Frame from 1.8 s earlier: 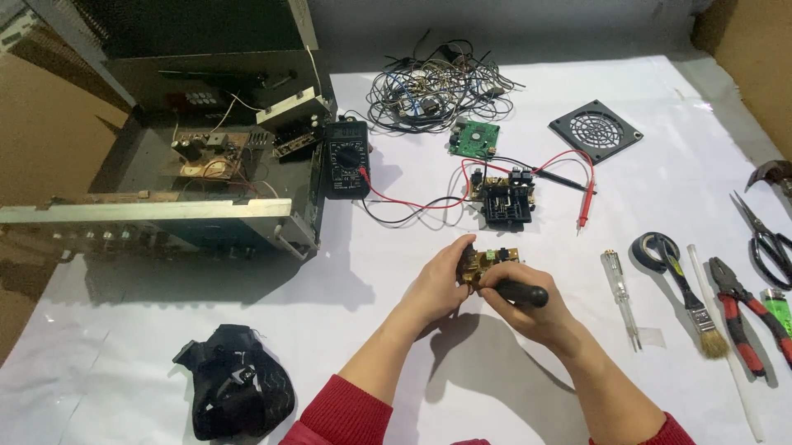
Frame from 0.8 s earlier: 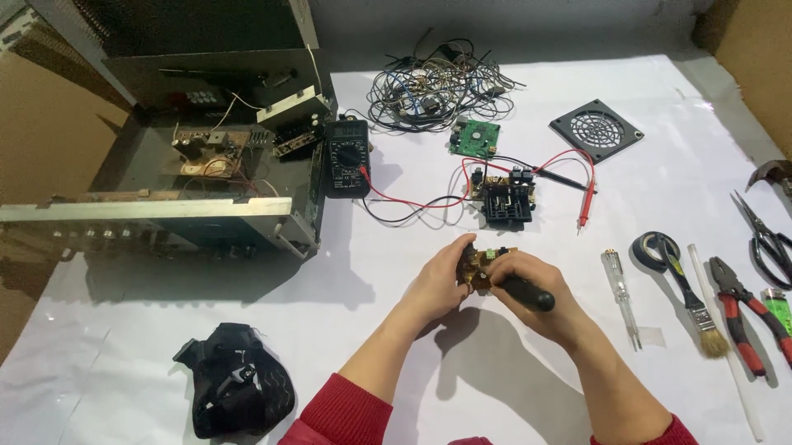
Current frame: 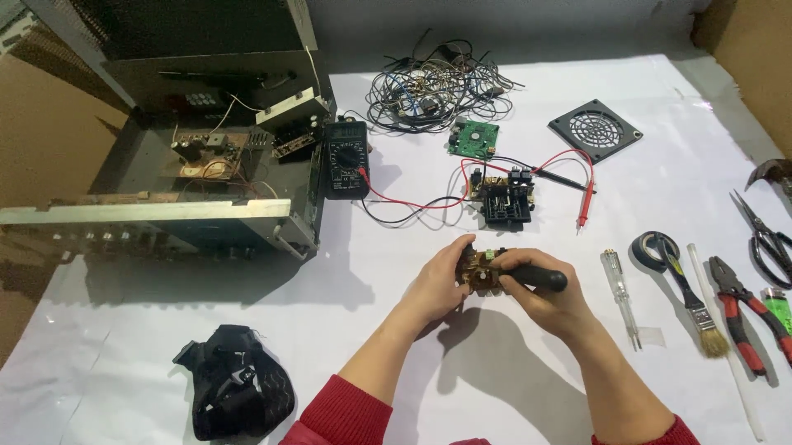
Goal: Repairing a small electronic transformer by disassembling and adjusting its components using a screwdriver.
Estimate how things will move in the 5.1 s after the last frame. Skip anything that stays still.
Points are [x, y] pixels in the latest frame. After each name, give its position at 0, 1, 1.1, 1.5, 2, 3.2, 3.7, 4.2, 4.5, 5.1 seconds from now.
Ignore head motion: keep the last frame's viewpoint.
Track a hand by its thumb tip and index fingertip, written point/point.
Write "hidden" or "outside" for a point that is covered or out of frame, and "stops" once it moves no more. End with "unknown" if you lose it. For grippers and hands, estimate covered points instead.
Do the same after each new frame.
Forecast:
black-handled screwdriver: [520, 273] [521, 274] [532, 269] [540, 260] [549, 259] [554, 254] [556, 255] [548, 257] [542, 255] [549, 259]
right hand: [502, 276]/[505, 264] [501, 274]/[504, 262] [509, 267]/[515, 254] [519, 260]/[533, 245] [527, 255]/[534, 249] [529, 250]/[536, 245] [534, 248]/[539, 245] [522, 251]/[534, 245] [518, 254]/[531, 244] [524, 258]/[534, 251]

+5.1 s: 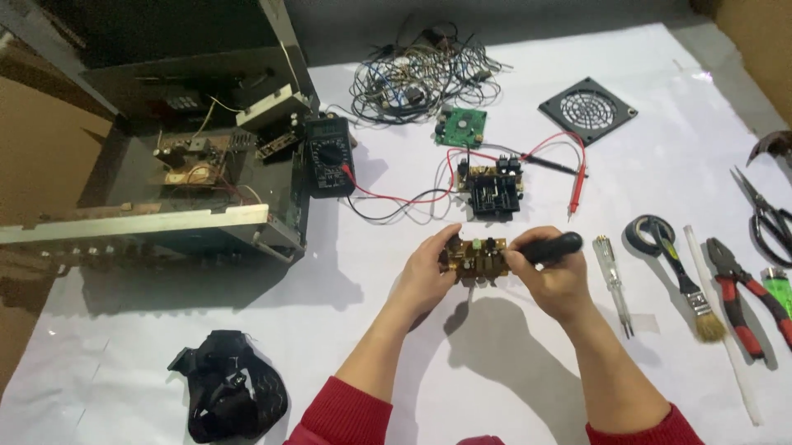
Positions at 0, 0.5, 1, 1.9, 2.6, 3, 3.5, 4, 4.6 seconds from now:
black-handled screwdriver: [536, 251] [522, 258] [521, 261] [512, 273] [566, 245] [526, 263] [556, 259] [528, 261] [530, 255]
right hand: [510, 251]/[520, 243] [501, 257]/[505, 250] [498, 259]/[499, 257] [486, 273]/[489, 267] [542, 235]/[551, 234] [502, 259]/[503, 257] [523, 256]/[527, 255] [498, 258]/[507, 254] [503, 256]/[517, 242]

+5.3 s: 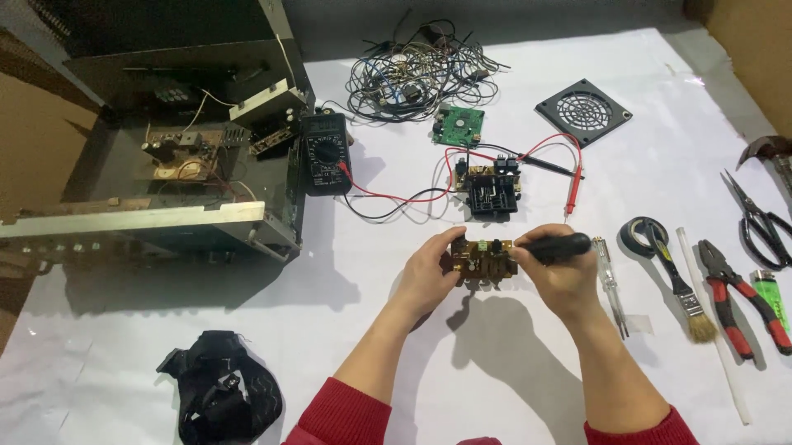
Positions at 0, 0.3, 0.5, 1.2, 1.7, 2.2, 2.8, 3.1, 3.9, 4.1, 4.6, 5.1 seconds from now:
black-handled screwdriver: [542, 248] [544, 249] [546, 250] [548, 253] [551, 252] [556, 247] [549, 252] [552, 252] [551, 247] [546, 250] [540, 254] [529, 258]
right hand: [512, 248]/[530, 237] [516, 245]/[530, 239] [517, 242]/[527, 240] [522, 241]/[527, 242] [528, 238]/[533, 242] [532, 232]/[540, 238] [524, 238]/[529, 242] [525, 237]/[533, 241] [526, 231]/[535, 240] [523, 236]/[534, 244] [519, 237]/[527, 249] [508, 243]/[517, 254]

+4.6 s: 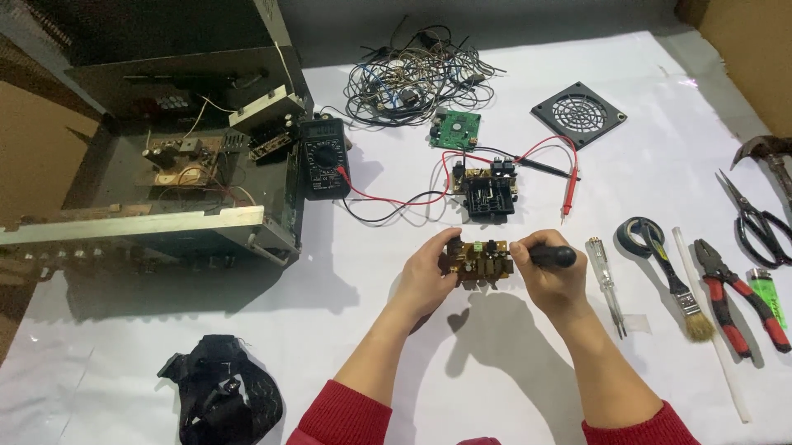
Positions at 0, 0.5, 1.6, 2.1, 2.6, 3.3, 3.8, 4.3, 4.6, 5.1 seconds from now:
black-handled screwdriver: [537, 255] [526, 259] [566, 246] [566, 242] [568, 241] [567, 241] [557, 249] [551, 254] stops
right hand: [516, 239]/[524, 250] [505, 245]/[514, 256] [542, 228]/[548, 239] [540, 224]/[548, 236] [544, 221]/[553, 233] [543, 222]/[550, 236] [535, 229]/[541, 243] [528, 235]/[533, 247] stops

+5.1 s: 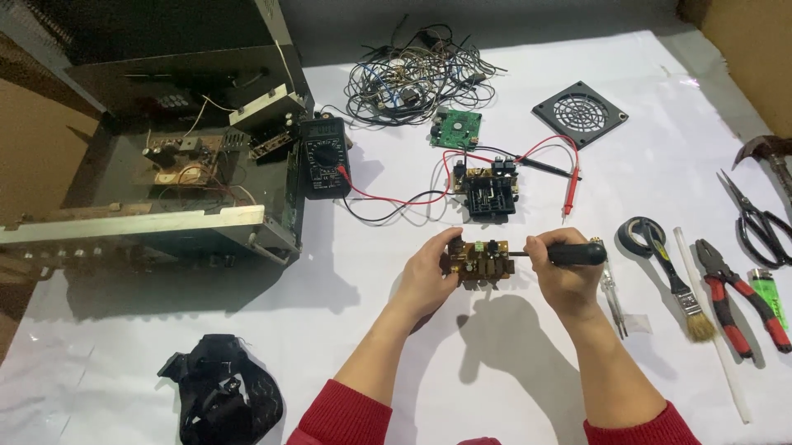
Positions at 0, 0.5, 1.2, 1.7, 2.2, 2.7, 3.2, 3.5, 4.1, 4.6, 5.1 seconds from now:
black-handled screwdriver: [554, 253] [554, 254] [548, 257] [557, 254] [547, 257] [547, 255] [546, 259] [542, 260] [544, 259] [536, 264] [552, 253]
right hand: [532, 233]/[536, 246] [532, 232]/[535, 245] [527, 235]/[532, 248] [534, 233]/[538, 247] [522, 239]/[528, 249] [523, 238]/[529, 249] [518, 241]/[523, 250] [513, 241]/[518, 251] [515, 243]/[521, 251] [510, 250]/[515, 258] [524, 235]/[530, 248]

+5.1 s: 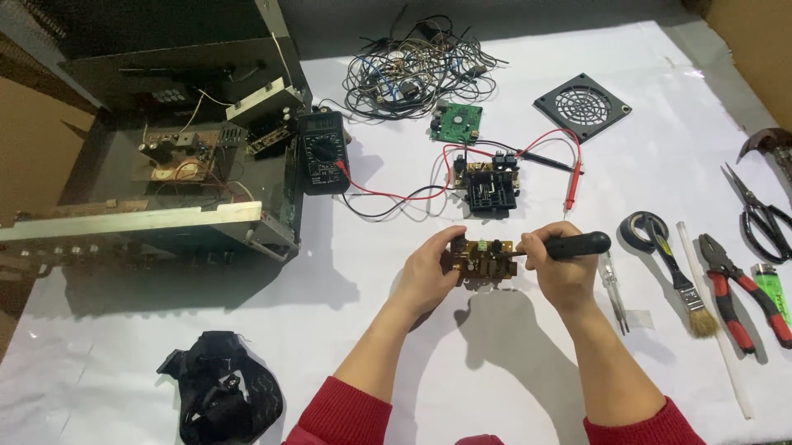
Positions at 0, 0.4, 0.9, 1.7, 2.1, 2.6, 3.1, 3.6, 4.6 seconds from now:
black-handled screwdriver: [553, 248] [544, 254] [543, 255] [533, 264] [519, 273] [522, 268] [513, 274] [495, 285] [514, 268]
right hand: [525, 231]/[531, 243] [516, 239]/[520, 249] [516, 241]/[519, 249] [499, 253]/[507, 258] [490, 260]/[495, 267] [491, 256]/[497, 263] [483, 263]/[488, 269] [472, 277]/[478, 280] [485, 260]/[495, 264]

